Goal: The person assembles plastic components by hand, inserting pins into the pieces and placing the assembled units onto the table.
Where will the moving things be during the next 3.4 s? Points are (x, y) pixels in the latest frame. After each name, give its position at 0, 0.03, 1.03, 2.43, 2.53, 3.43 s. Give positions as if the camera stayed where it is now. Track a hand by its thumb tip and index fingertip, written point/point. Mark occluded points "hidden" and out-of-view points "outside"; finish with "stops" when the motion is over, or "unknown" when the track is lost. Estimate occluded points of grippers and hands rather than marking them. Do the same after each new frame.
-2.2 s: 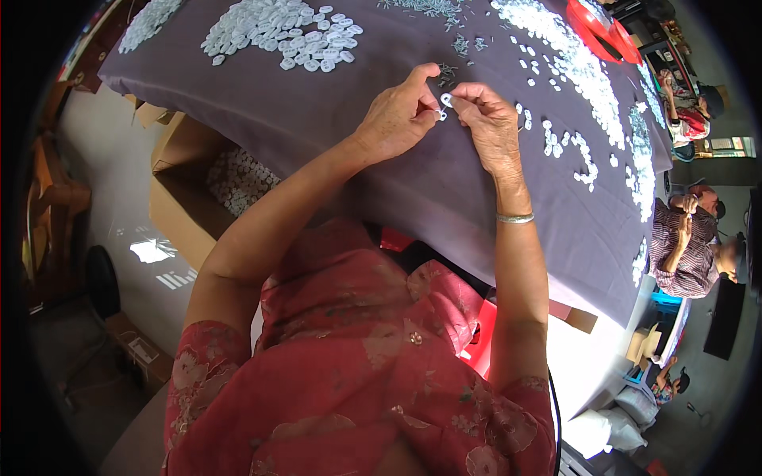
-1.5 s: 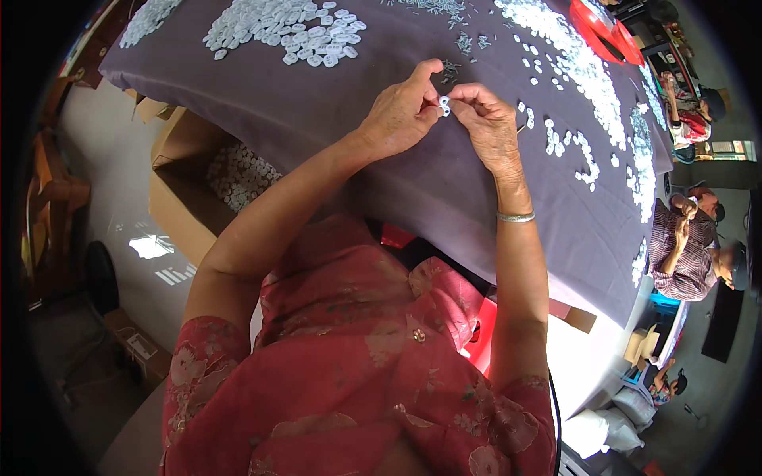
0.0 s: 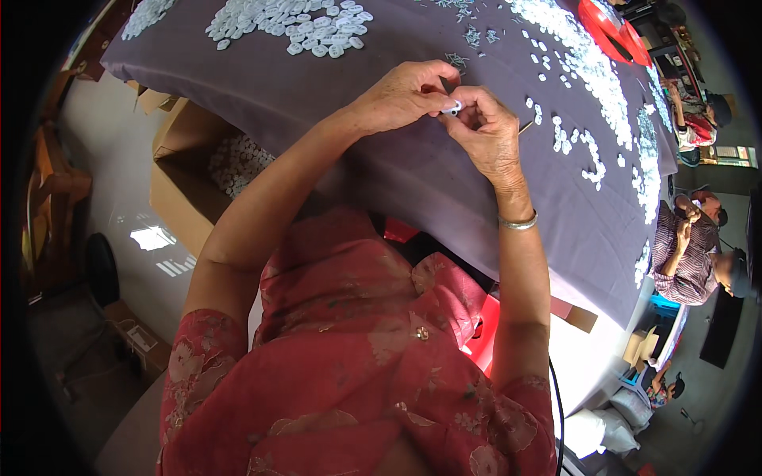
white oval plastic cover: (455, 107) (455, 107) (446, 122) hidden hidden hidden
left hand: (454, 102)/(460, 84) (454, 102)/(459, 83) (443, 113)/(463, 80) (413, 35)/(407, 10) (459, 69)/(466, 45) (544, 128)/(575, 86)
right hand: (446, 114)/(453, 99) (446, 114)/(453, 99) (428, 125)/(453, 123) (603, 19)/(594, 47) (627, 9)/(627, 35) (531, 339)/(523, 360)

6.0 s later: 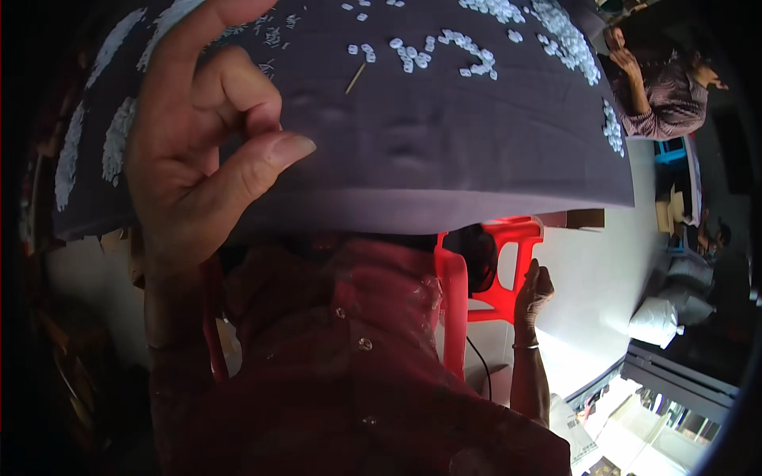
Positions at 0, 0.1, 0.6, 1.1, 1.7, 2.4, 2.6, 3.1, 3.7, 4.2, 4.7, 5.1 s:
white plastic base piece: hidden hidden hidden hidden hidden (330, 70) (295, 88) (281, 100) (281, 98) (277, 102) (266, 99) (276, 98)
left hand: (270, 145)/(256, 1) (242, 138)/(214, 27) (258, 136)/(247, 111) (264, 138)/(253, 119) (277, 124)/(275, 110) (293, 106)/(286, 85) (290, 106)/(276, 78) (279, 102)/(267, 81) (278, 103)/(269, 82) (272, 107)/(271, 95) (264, 102)/(251, 85) (272, 101)/(259, 80)
right hand: (536, 261)/(528, 276) (552, 237)/(542, 253) (432, 55)/(436, 53) (433, 52)/(436, 49) (430, 62)/(432, 59) (333, 66)/(328, 65) (297, 86)/(289, 86) (288, 93)/(286, 92) (290, 94)/(285, 96) (286, 96)/(282, 99) (286, 70)/(294, 66) (284, 78)/(282, 77)

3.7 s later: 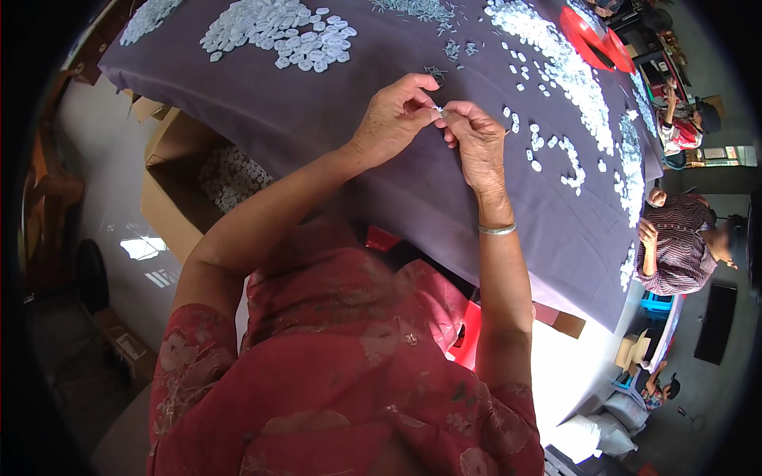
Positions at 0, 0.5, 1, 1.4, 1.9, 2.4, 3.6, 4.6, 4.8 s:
white plastic base piece: (438, 109) (431, 110) (422, 99) (433, 106) (432, 112) (433, 112) (424, 109) stops
small metal pin: hidden hidden (433, 86) (441, 100) (433, 108) stops
left hand: (435, 113)/(437, 90) (426, 111)/(431, 100) (420, 101)/(417, 78) (429, 107)/(429, 80) (427, 111)/(430, 82) (426, 110)/(428, 77) (419, 110)/(412, 70) (422, 109)/(420, 101) (423, 108)/(418, 83)
right hand: (447, 113)/(441, 110) (443, 112)/(436, 110) (441, 84)/(446, 85) (448, 94)/(445, 92) (440, 100)/(437, 102) (437, 101)/(435, 101) (448, 88)/(441, 93) (538, 165)/(539, 160) (535, 168)/(539, 164)

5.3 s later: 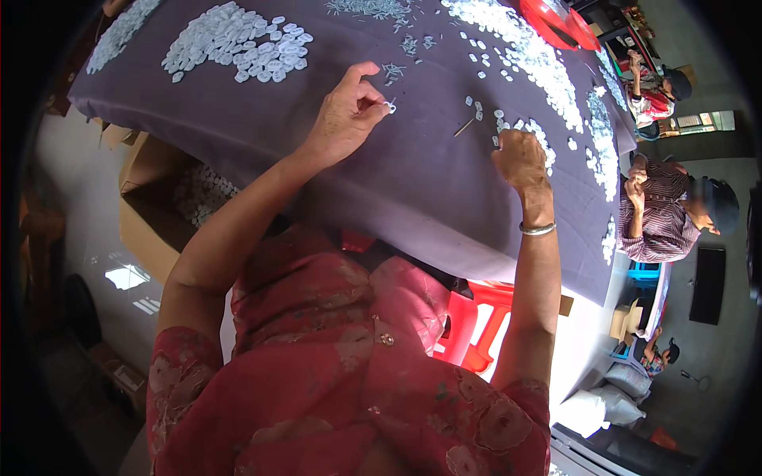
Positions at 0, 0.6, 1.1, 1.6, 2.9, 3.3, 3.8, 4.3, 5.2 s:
white plastic base piece: (391, 107) (392, 107) (394, 109) (394, 110) (394, 108) (395, 105) (394, 113) (393, 118) (390, 126)
white oval plastic cover: (476, 142) (440, 130) (422, 98) (402, 95) (393, 101) (395, 101) (395, 110) (394, 116) (389, 126)
left hand: (386, 107)/(377, 74) (388, 106)/(388, 81) (390, 110)/(389, 82) (387, 109)/(391, 79) (387, 107)/(389, 83) (387, 105)/(385, 79) (387, 107)/(396, 83) (393, 110)/(395, 83) (387, 115)/(405, 86)
right hand: (505, 151)/(504, 146) (443, 132)/(446, 125) (430, 97)/(426, 91) (413, 94)/(408, 88) (403, 102)/(397, 94) (394, 114)/(394, 94) (391, 117)/(393, 100) (383, 121)/(392, 104) (372, 130)/(399, 127)

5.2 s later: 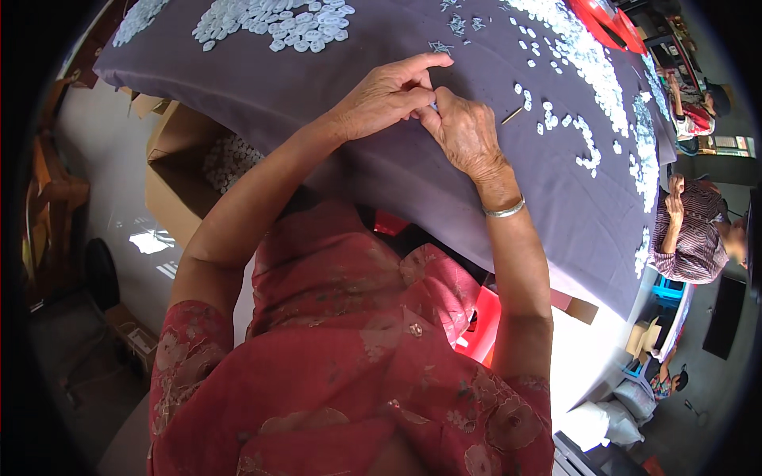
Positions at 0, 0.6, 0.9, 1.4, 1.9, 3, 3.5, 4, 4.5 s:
white plastic base piece: (433, 106) (411, 81) (396, 71) (372, 55) (348, 42) stops
white oval plastic cover: (433, 106) (412, 80) (397, 70) (372, 55) (348, 42) stops
white plastic base piece: (527, 105) (527, 105) (527, 105) (526, 101) (465, 87) (408, 58) (423, 73) (425, 75) (446, 93)
small metal pin: hidden hidden hidden hidden hidden hidden hidden (482, 105) (464, 89)
small bunch of metal pins: (441, 49) (441, 49) (441, 49) (441, 49) (441, 49) (437, 47) (477, 112) (489, 117) (489, 117)
left hand: (431, 94)/(452, 65) (405, 71)/(415, 47) (341, 35)/(338, 21) (372, 39)/(369, 22) (437, 87)/(439, 65) (408, 59)/(410, 56) (424, 73)/(428, 66) (421, 75)/(428, 69) (440, 92)/(447, 71)
right hand: (415, 108)/(443, 108) (418, 100)/(442, 100) (471, 81)/(479, 83) (523, 101)/(531, 106) (470, 81)/(468, 81) (438, 45)/(440, 36) (478, 106)/(480, 104) (486, 103)/(487, 100) (474, 82)/(470, 82)

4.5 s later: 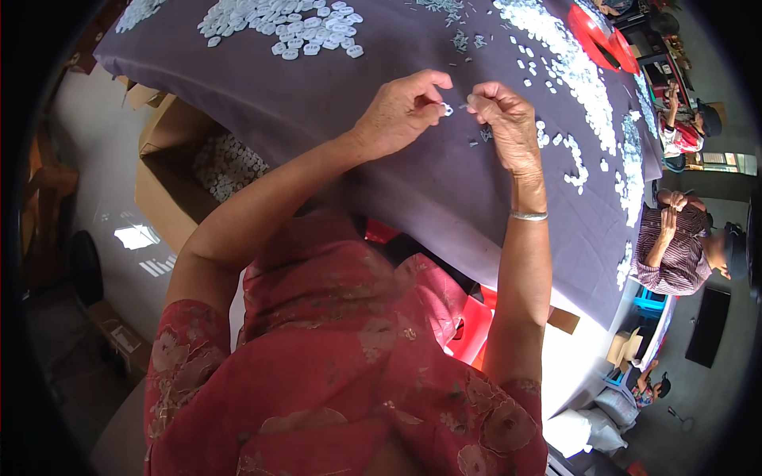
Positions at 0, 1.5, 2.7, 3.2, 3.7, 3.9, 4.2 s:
white oval plastic cover: hidden hidden hidden (538, 134) (527, 117) (487, 102) (459, 100)
small metal pin: (463, 106) (447, 118) (439, 107) (443, 107) stops
left hand: (440, 108)/(448, 88) (431, 112)/(445, 78) (429, 109)/(437, 75) (434, 110)/(437, 78) (437, 111)/(444, 77) stops
right hand: (473, 100)/(470, 100) (449, 106)/(447, 105) (530, 122)/(530, 119) (538, 136)/(543, 139) (527, 120)/(527, 115) (490, 104)/(489, 97) (468, 98)/(464, 93)

